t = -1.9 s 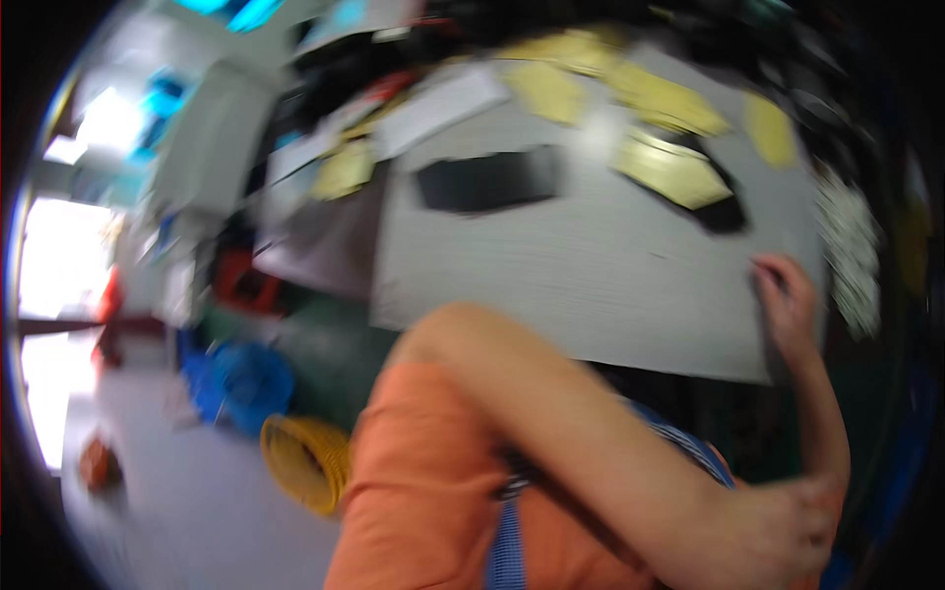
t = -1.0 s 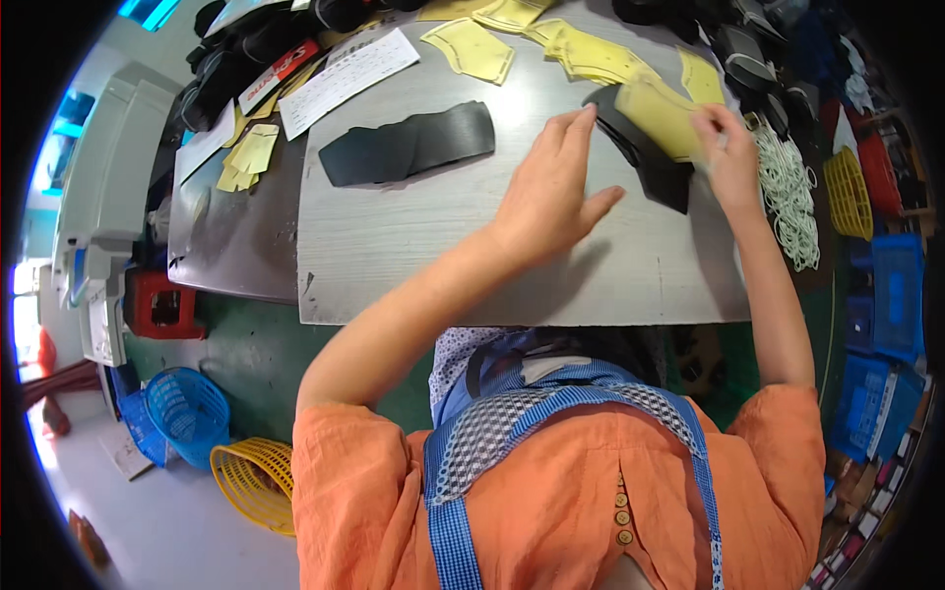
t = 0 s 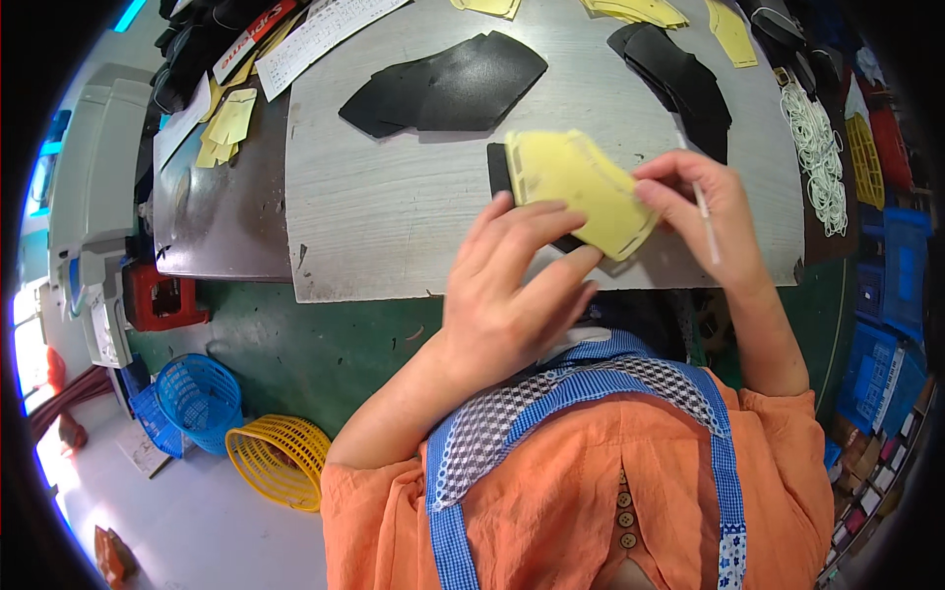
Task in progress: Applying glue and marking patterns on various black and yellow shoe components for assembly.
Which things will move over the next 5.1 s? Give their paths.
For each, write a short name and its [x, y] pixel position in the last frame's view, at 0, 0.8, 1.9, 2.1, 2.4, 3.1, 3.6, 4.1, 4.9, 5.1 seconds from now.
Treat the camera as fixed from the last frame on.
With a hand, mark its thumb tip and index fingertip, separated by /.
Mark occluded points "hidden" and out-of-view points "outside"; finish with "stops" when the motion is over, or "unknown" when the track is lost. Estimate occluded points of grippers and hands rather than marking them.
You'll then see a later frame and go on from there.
yellow slotted pattern template: [580, 189] [505, 199] [574, 150] [571, 85] [566, 151] [477, 181] [514, 194] [504, 185] [544, 123] [626, 78]
silver marking pen: [697, 192] [508, 135] [668, 173] [653, 101] [698, 196] [521, 122] [619, 183] [602, 249] [655, 160] [729, 138]
black leather shoe piece: [499, 170] hidden [584, 105] [561, 120] [563, 79] stops
black leather shoe piece: hidden hidden [464, 65] [370, 72] [514, 214] [462, 141] [548, 180] [565, 196] [581, 109] [585, 88]
black leather shoe piece: hidden hidden hidden hidden [377, 71] [377, 71] [377, 71] [377, 71] [360, 65] [484, 133]
left hand: [575, 298]/[585, 243] [594, 275]/[603, 233] [435, 113]/[436, 77] [342, 116]/[354, 94] [471, 251]/[491, 222] [545, 275]/[557, 236] [531, 271]/[552, 232] [529, 267]/[548, 231] [461, 156]/[435, 78] [506, 253]/[492, 173]
right hand: [640, 185]/[635, 176] [491, 165]/[496, 155] [623, 141]/[629, 131] [623, 82]/[631, 76] [632, 156]/[631, 158] [474, 149]/[475, 154] [586, 192]/[589, 194] [561, 250]/[571, 246] [598, 142]/[614, 137] [684, 102]/[686, 104]

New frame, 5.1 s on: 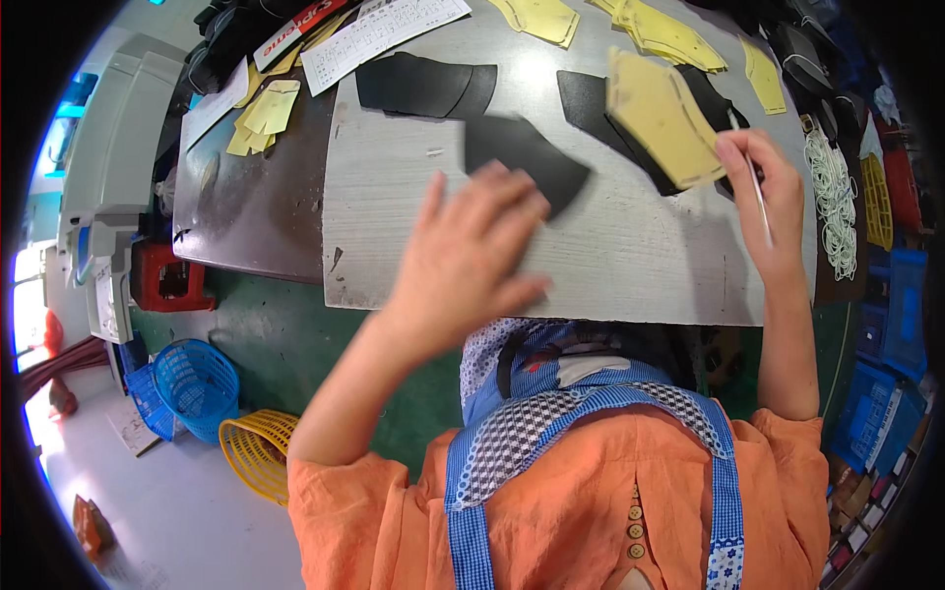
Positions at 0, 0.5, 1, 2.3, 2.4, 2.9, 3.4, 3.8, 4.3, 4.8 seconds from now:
yellow slotted pattern template: [664, 118] [561, 202] [564, 205] [563, 195] [560, 194] [536, 194] [560, 190] [574, 204] [567, 205] [537, 197]
silver marking pen: [754, 184] [682, 202] [619, 109] [669, 239] [657, 238] [531, 134] [660, 248] [648, 211] [668, 237] [599, 155]
black leather shoe piece: [527, 159] [558, 268] [562, 273] [662, 124] [662, 124] [662, 124] [662, 124] [662, 124] hidden hidden
black leather shoe piece: [416, 86] [416, 86] [416, 86] [529, 149] [529, 150] hidden hidden hidden [664, 124] [664, 124]
black leather shoe piece: hidden hidden hidden [437, 90] [437, 90] [437, 90] [437, 90] [437, 90] [536, 160] hidden
left hand: [536, 278]/[531, 199] [592, 287]/[612, 245] [587, 291]/[611, 254] [608, 300]/[620, 239] [601, 288]/[614, 237] [589, 286]/[604, 244] [584, 279]/[598, 232] [553, 216]/[546, 130] [597, 297]/[611, 244] [589, 300]/[612, 260]
right hand: [716, 147]/[717, 148] [643, 178]/[645, 161] [577, 139]/[581, 146] [629, 221]/[640, 215] [627, 221]/[641, 203] [509, 157]/[517, 153] [618, 251]/[620, 251] [611, 208]/[620, 188] [626, 220]/[628, 214] [550, 167]/[554, 163]

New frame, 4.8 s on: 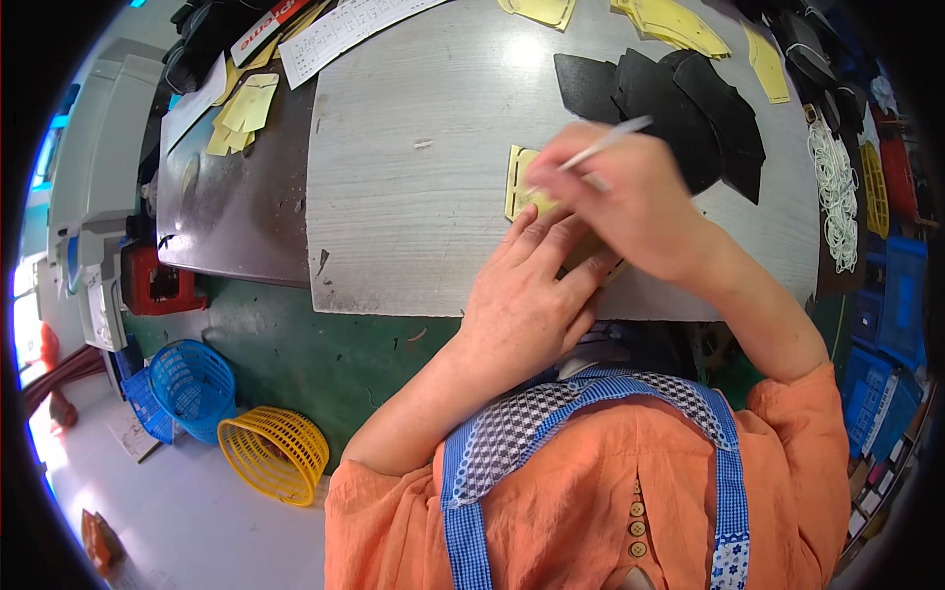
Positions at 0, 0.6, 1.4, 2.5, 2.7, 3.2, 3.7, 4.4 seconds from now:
yellow slotted pattern template: [532, 189] [567, 194] [800, 172] [398, 162] stops
silver marking pen: [598, 146] [677, 265] hidden [713, 116] [705, 127] [782, 172] [720, 233] [742, 189]
black leather shoe piece: hidden hidden [635, 139] [618, 141] [606, 154] [610, 86] hidden hidden
stack of black leather pieces: [723, 118] [723, 118] [723, 118] [679, 123] [675, 127] [779, 131] [699, 121] [698, 173]
left hand: [587, 295]/[611, 254] [590, 278]/[608, 245] [608, 124]/[642, 91] [553, 140]/[595, 70] [590, 154]/[637, 86] [604, 97]/[590, 58] [669, 165]/[667, 101] [676, 174]/[687, 143]
right hand: [547, 159]/[550, 154] [631, 268]/[636, 269] [810, 197]/[809, 197] [674, 133]/[690, 97] [664, 142]/[691, 112] [768, 138]/[796, 130] [693, 202]/[695, 152] [731, 149]/[727, 142]

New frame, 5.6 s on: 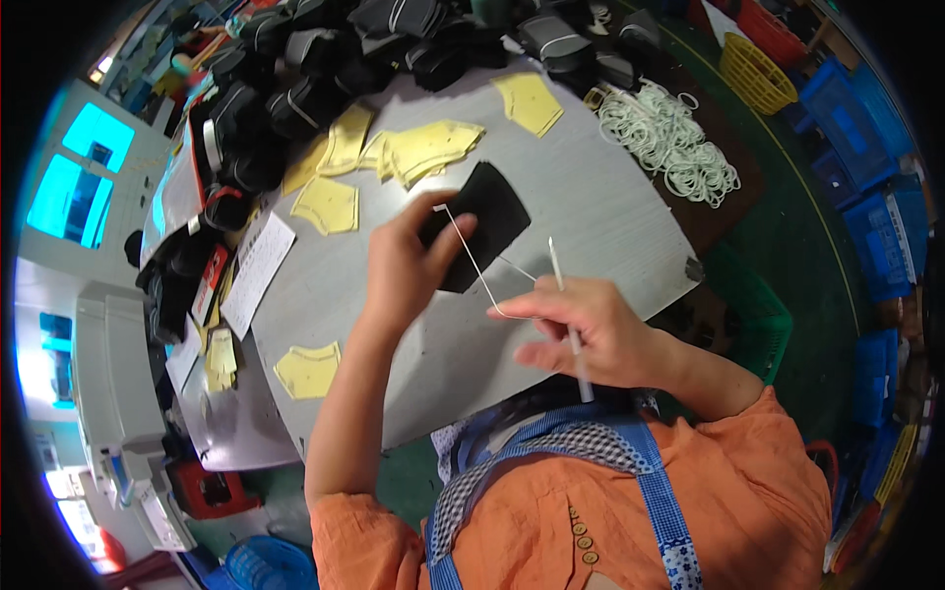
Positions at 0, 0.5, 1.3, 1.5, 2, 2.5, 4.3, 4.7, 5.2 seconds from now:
silver marking pen: [570, 320] [588, 283] [567, 295] [577, 299] [742, 262] hidden [593, 278] [639, 154] [505, 284]
stack of black leather pieces: [480, 224] [505, 253] [504, 285] [504, 280] [678, 273] hidden hidden hidden hidden
white rubber band: [480, 273] [513, 240] [513, 269] [516, 272] [692, 277] hidden hidden hidden hidden
stack of wide black leather pieces: hidden hidden hidden hidden hidden hidden [500, 290] [491, 350] [425, 273]
left hand: [470, 224]/[452, 200] [497, 242]/[490, 242] [482, 294]/[493, 252] [482, 287]/[490, 246] [596, 291]/[604, 234] [587, 277]/[588, 249] [467, 258]/[499, 266] [483, 383]/[494, 323] [392, 229]/[434, 235]
right hand: [523, 343]/[514, 316] [541, 305]/[542, 276] [534, 288]/[534, 289] [541, 297]/[542, 295] [705, 267]/[701, 237] [759, 166]/[744, 151] [552, 272]/[559, 262] [613, 149]/[616, 146] [485, 334]/[457, 247]

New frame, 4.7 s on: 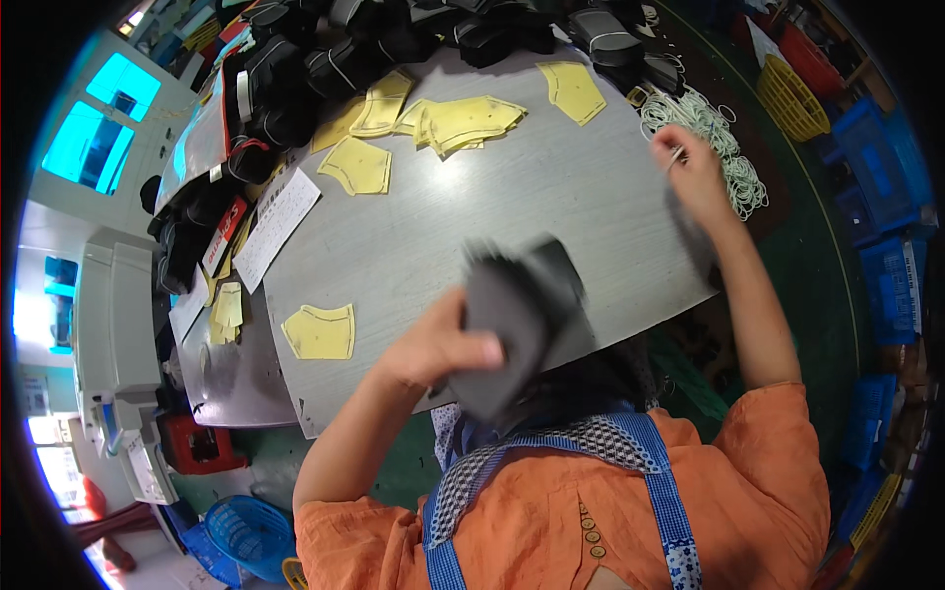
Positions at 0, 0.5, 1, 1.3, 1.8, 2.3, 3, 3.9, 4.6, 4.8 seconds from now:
silver marking pen: [675, 158] [532, 265] [536, 190] [538, 155] [539, 111] [564, 107] [616, 95] [568, 116] [599, 57] [609, 90]
stack of wide black leather pieces: [514, 327] [454, 244] [480, 223] [424, 233] [424, 244] stops
stack of wide black leather pieces: hidden [485, 205] [535, 179] [566, 182] [546, 171] stops
bunch of yellow pattern templates: [465, 122] [465, 122] [465, 122] [465, 122] [482, 101] [508, 93] [573, 82] [579, 98] stops
yellow slotted pattern template: hidden hidden hidden hidden [446, 131] [456, 142] [460, 151] stops
yellow slotted pattern template: hidden hidden hidden hidden hidden hidden [542, 111] [534, 131] hidden hidden
wide yellow slotted template: hidden hidden hidden hidden hidden hidden hidden [481, 110] [453, 100] [451, 102]
left hand: [503, 359]/[515, 303] [424, 197]/[464, 209] [490, 255]/[459, 210] [399, 250]/[395, 203] [422, 173]/[431, 142] [426, 149]/[437, 123] [487, 118]/[495, 78] [457, 107]/[479, 83] [423, 97]/[418, 94] [412, 104]/[405, 100]
right hand: [650, 149]/[653, 147] [505, 313]/[489, 221] [554, 189]/[553, 152] [595, 177]/[601, 144] [517, 119]/[514, 100] [545, 118]/[542, 91] [608, 92]/[591, 68] [545, 144]/[551, 109] [569, 46]/[573, 27] [521, 58]/[513, 72]

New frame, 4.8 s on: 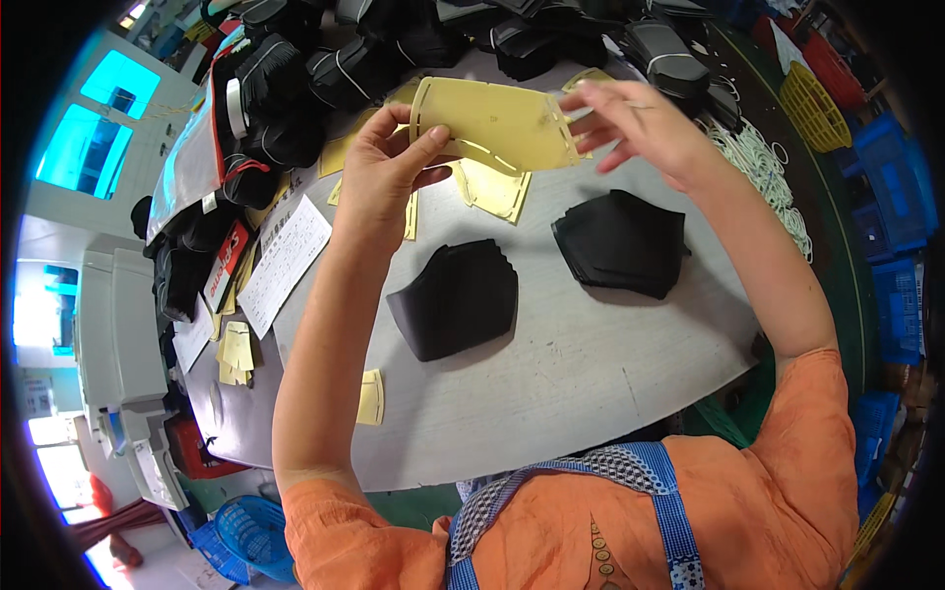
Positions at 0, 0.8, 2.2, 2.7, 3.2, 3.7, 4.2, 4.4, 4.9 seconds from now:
silver marking pen: [676, 125] [682, 332] [649, 373] [571, 306] [508, 352] [583, 335] [623, 390] [775, 326] [645, 373]
stack of wide black leather pieces: [455, 299] [479, 313] [414, 290] stops
wide yellow slotted template: [492, 125] [607, 320] [526, 376] [522, 381] [478, 378] [526, 380] [556, 375] [703, 272] [548, 359]
wide black leather piece: hidden hidden [461, 401] [494, 377] [497, 377] [500, 376] [532, 366] [681, 315] [712, 305]
wide black leather piece: hidden hidden hidden hidden hidden hidden hidden [447, 284] [521, 327]
left hand: [443, 126]/[433, 118] [490, 311]/[488, 256] [565, 422]/[563, 387] [563, 427]/[562, 398] [562, 428]/[558, 399] [554, 426]/[553, 401] [542, 393]/[529, 334] [484, 374]/[436, 312] [587, 416]/[597, 375]
right hand: [583, 79]/[565, 89] [648, 327]/[648, 300] [589, 353]/[592, 321] [529, 331]/[521, 337] [472, 383]/[478, 374] [551, 360]/[558, 353] [581, 368]/[587, 355] [745, 303]/[746, 297] [608, 361]/[614, 341]

